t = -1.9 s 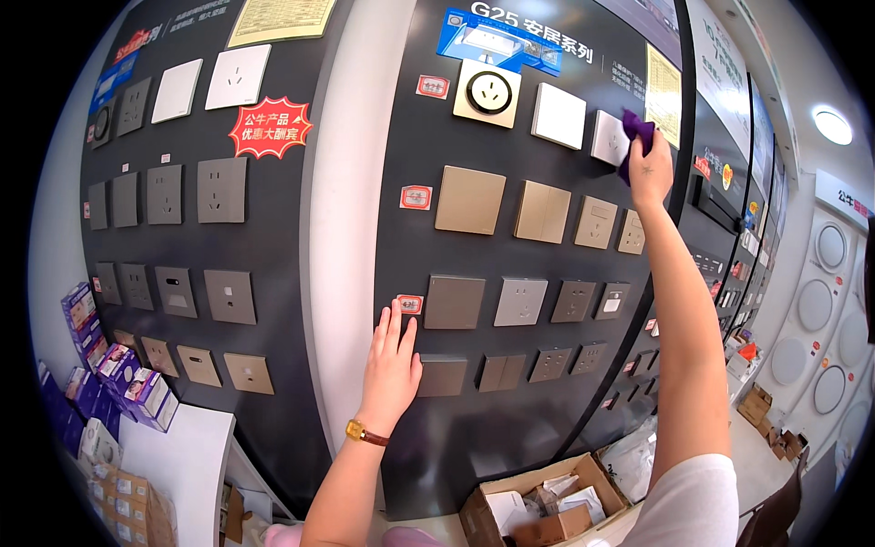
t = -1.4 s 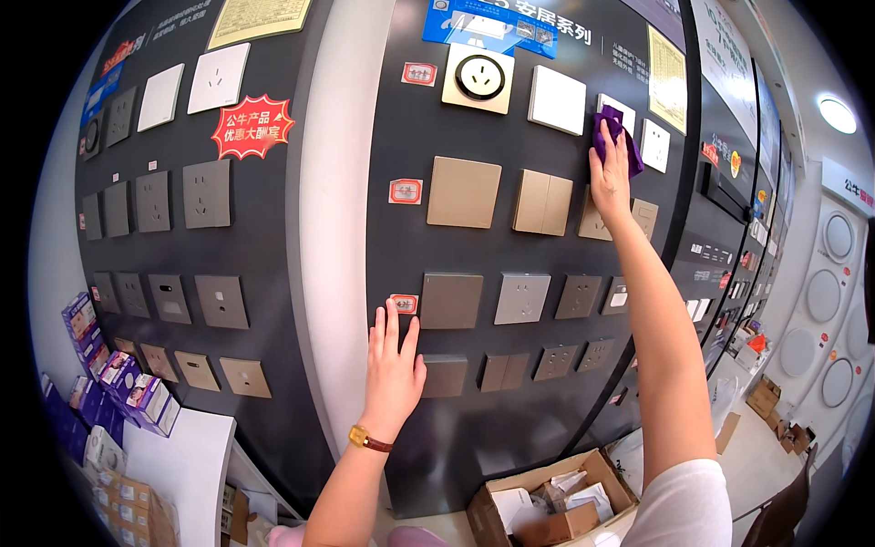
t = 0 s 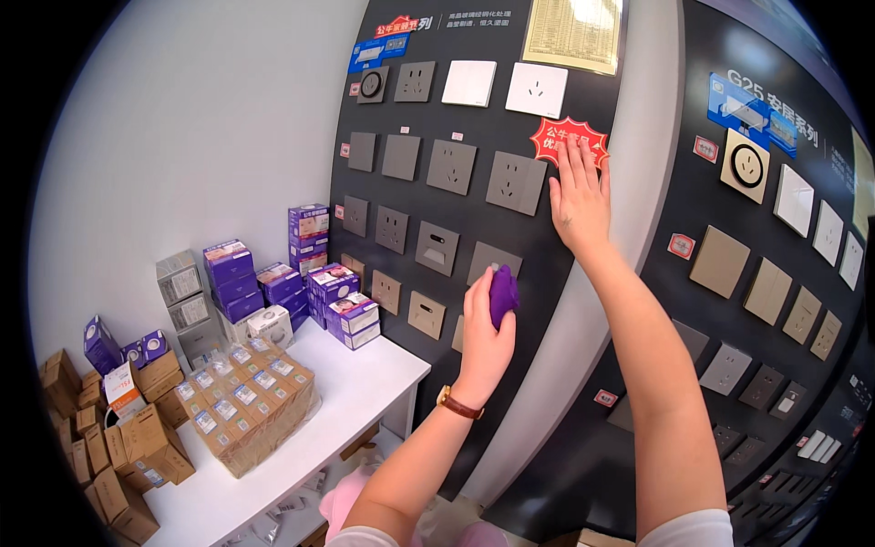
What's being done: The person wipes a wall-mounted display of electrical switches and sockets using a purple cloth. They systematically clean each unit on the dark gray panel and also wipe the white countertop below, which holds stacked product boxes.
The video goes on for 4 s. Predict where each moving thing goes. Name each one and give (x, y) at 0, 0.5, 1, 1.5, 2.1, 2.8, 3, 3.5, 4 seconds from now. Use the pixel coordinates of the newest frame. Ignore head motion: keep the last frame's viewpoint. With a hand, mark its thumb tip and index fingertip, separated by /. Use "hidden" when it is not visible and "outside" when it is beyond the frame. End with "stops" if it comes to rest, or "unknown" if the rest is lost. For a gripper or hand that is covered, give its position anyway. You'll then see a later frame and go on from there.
purple cloth: (503, 294) (496, 228) (511, 208) (525, 192) (541, 170) (488, 185) (502, 173) (507, 195) (492, 202)
left hand: (505, 311)/(488, 268) (484, 243)/(500, 203) (511, 222)/(510, 186) (522, 207)/(527, 174) (532, 177)/(539, 156) (486, 200)/(491, 173) (501, 186)/(506, 160) (499, 212)/(513, 184) (484, 220)/(496, 189)

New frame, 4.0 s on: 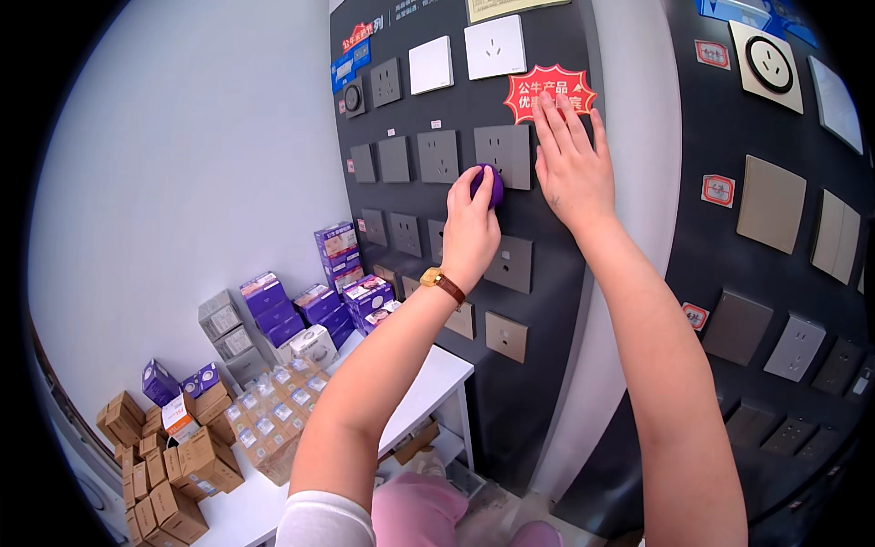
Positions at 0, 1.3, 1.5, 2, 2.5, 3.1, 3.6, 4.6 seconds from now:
purple cloth: (489, 186) (440, 147) (439, 159) (425, 168) (445, 174) (449, 179) (427, 141) (462, 180)
left hand: (486, 208)/(490, 171) (445, 153)/(436, 135) (446, 166)/(436, 145) (430, 177)/(423, 156) (451, 190)/(446, 161) (451, 194)/(447, 167) (425, 150)/(424, 130) (463, 202)/(465, 169)

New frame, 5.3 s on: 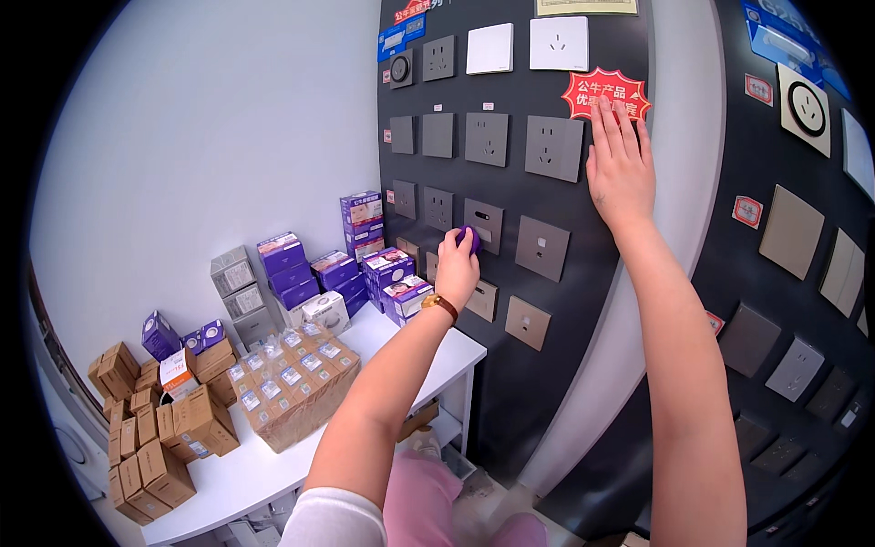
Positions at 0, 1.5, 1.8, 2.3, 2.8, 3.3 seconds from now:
purple cloth: (469, 239) (549, 251) (551, 277) (516, 265) (555, 304) (487, 222)
left hand: (470, 255)/(469, 230) (549, 286)/(570, 257) (544, 304)/(560, 275) (514, 279)/(513, 247) (549, 312)/(558, 286) (493, 233)/(481, 209)
right hand: (595, 148)/(597, 106) (589, 196)/(597, 154) stops

